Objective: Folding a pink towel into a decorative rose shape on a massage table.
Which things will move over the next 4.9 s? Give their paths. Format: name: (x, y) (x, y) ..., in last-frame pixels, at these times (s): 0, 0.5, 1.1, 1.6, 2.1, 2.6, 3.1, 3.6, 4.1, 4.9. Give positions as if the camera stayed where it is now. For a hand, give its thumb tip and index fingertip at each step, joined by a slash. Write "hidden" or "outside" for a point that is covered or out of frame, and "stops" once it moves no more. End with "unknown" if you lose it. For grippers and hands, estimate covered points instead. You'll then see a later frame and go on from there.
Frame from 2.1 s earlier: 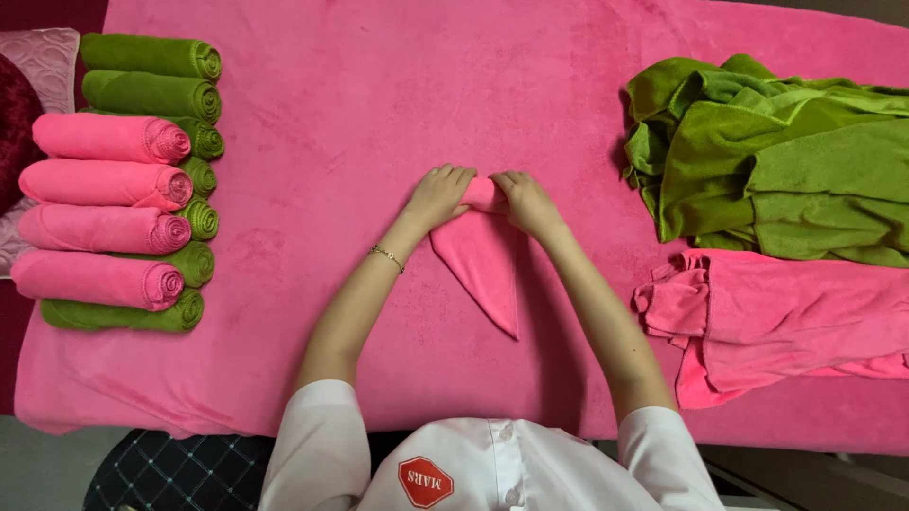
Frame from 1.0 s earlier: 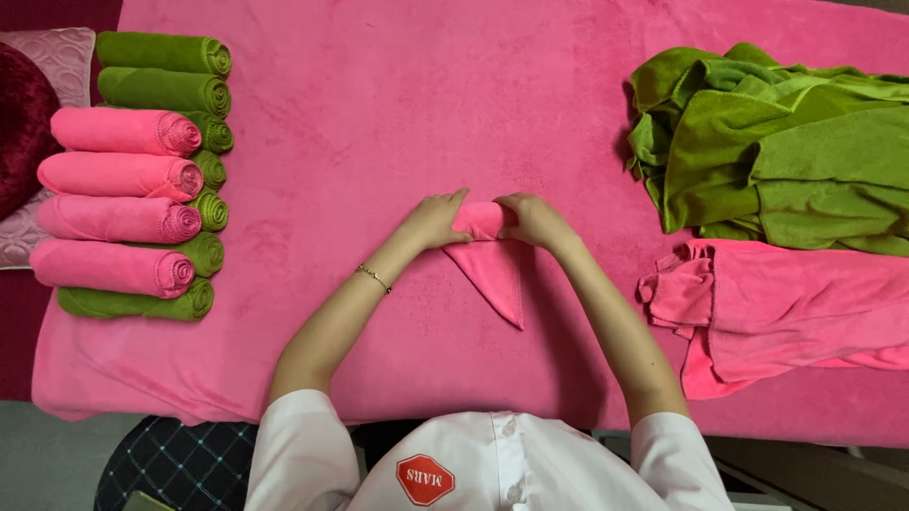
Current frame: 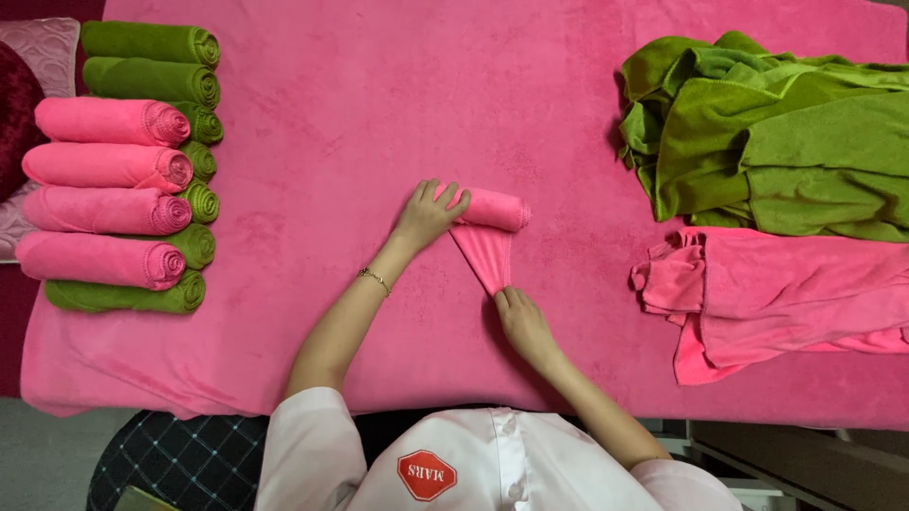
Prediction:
pink towel roll: (480, 216) (475, 224) (470, 203) (480, 203) (482, 214) (478, 276) (482, 281) (475, 284) (473, 293) (481, 313)
left hand: (465, 216)/(469, 192) (454, 234)/(461, 197) (461, 224)/(461, 183) (478, 220)/(466, 181) (475, 226)/(483, 188) (492, 289)/(499, 262) (519, 247)/(519, 240) (511, 263)/(510, 250) (516, 266)/(511, 258) (500, 282)/(501, 261)
right hand: (507, 308)/(499, 301) (500, 238)/(503, 203) (498, 213)/(489, 185) (510, 263)/(499, 246) (518, 242)/(507, 237) (521, 268)/(514, 263) (517, 268)/(514, 264) (521, 268)/(520, 264) (520, 264)/(519, 263) (506, 266)/(522, 261)

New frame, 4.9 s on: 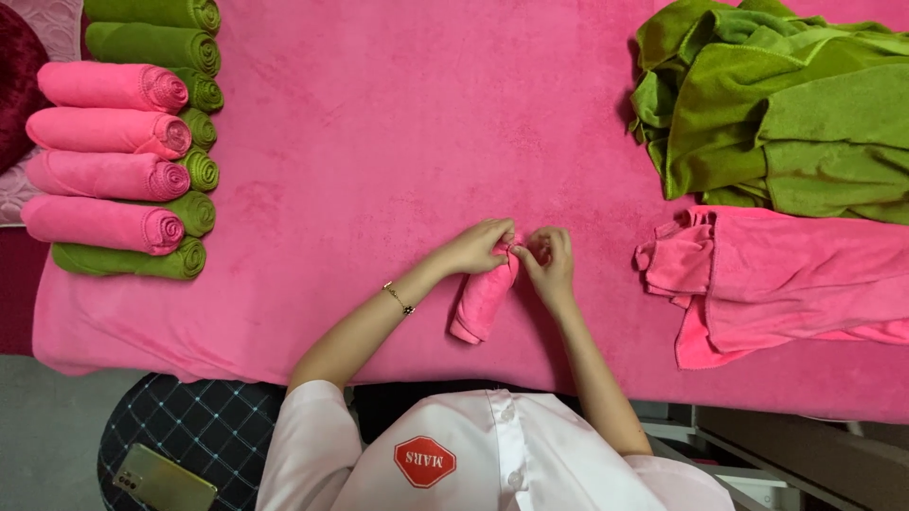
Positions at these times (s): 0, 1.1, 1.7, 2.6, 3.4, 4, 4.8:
pink towel roll: (484, 294) (490, 299) (487, 303) (488, 340) (484, 349) (471, 333) (455, 349)
left hand: (506, 264)/(507, 242) (520, 265)/(503, 260) (508, 280)/(510, 267) (507, 321)/(499, 306) (514, 339)/(492, 323) (480, 313)/(478, 302) (480, 339)/(477, 335)
right hand: (512, 247)/(529, 242) (523, 271)/(527, 261) (515, 280)/(517, 271) (514, 319)/(508, 307) (516, 340)/(521, 336) (505, 307)/(509, 289) (486, 336)/(483, 320)

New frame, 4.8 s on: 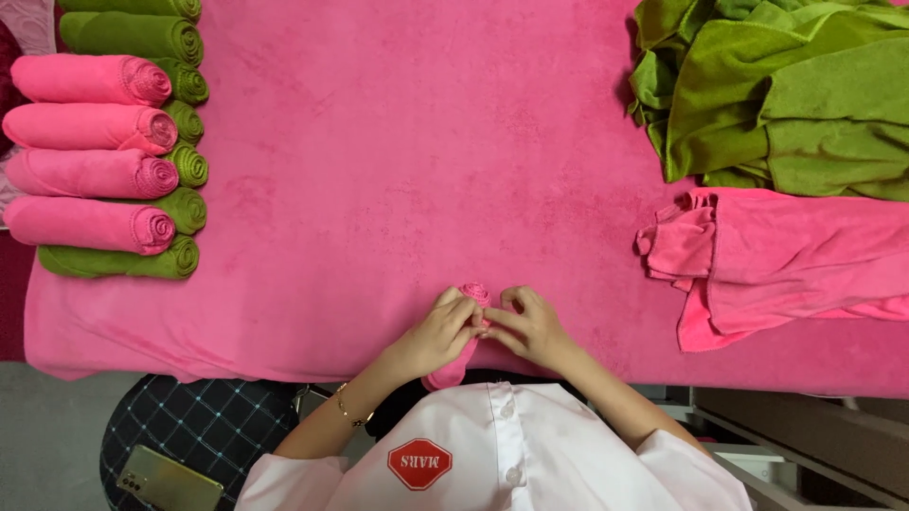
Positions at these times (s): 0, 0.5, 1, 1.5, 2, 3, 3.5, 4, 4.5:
pink towel roll: (457, 341) (474, 332) (494, 262) (488, 259) (491, 255) (490, 247) (495, 246) (506, 233) (499, 223)
left hand: (483, 330)/(479, 326) (486, 342)/(478, 305) (505, 290)/(495, 269) (488, 281)/(479, 268) (486, 279)/(485, 261) (486, 267)/(474, 255) (491, 231)/(489, 195) (466, 257)/(477, 212) (461, 234)/(439, 220)
right hand: (488, 327)/(485, 311) (482, 322)/(490, 308) (499, 273)/(490, 245) (488, 266)/(482, 244) (494, 253)/(492, 237) (492, 249)/(488, 226) (507, 259)/(495, 211) (543, 245)/(552, 206) (541, 237)/(540, 209)

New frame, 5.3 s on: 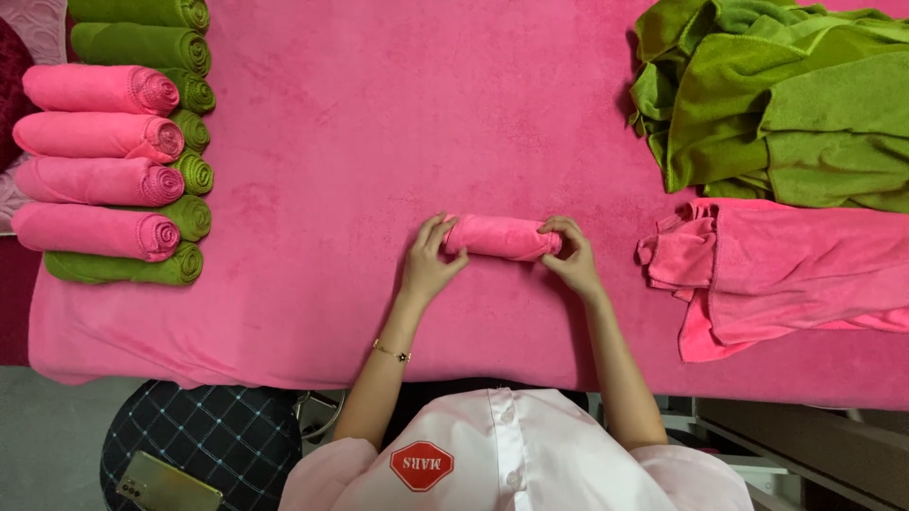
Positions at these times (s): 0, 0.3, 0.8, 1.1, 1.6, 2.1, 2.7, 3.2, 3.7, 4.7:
pink towel roll: (501, 237) (496, 241) (492, 253) (491, 246) (493, 246) (500, 245) (493, 253) (496, 260) (495, 273) outside
left hand: (462, 251)/(456, 219) (444, 246)/(452, 225) (453, 247)/(446, 248) (440, 228)/(437, 227) (457, 252)/(443, 231) (492, 234)/(481, 220) (472, 242)/(471, 234) (462, 249)/(436, 228) (468, 254)/(470, 252) (298, 22)/(209, 34)
right hand: (540, 256)/(540, 229) (538, 261)/(539, 238) (531, 276)/(533, 266) (532, 268)/(535, 253) (530, 273)/(533, 241) (524, 229)/(511, 225) (522, 231)/(512, 225) (561, 234)/(538, 224) (539, 254)/(522, 247) (514, 281)/(537, 237)

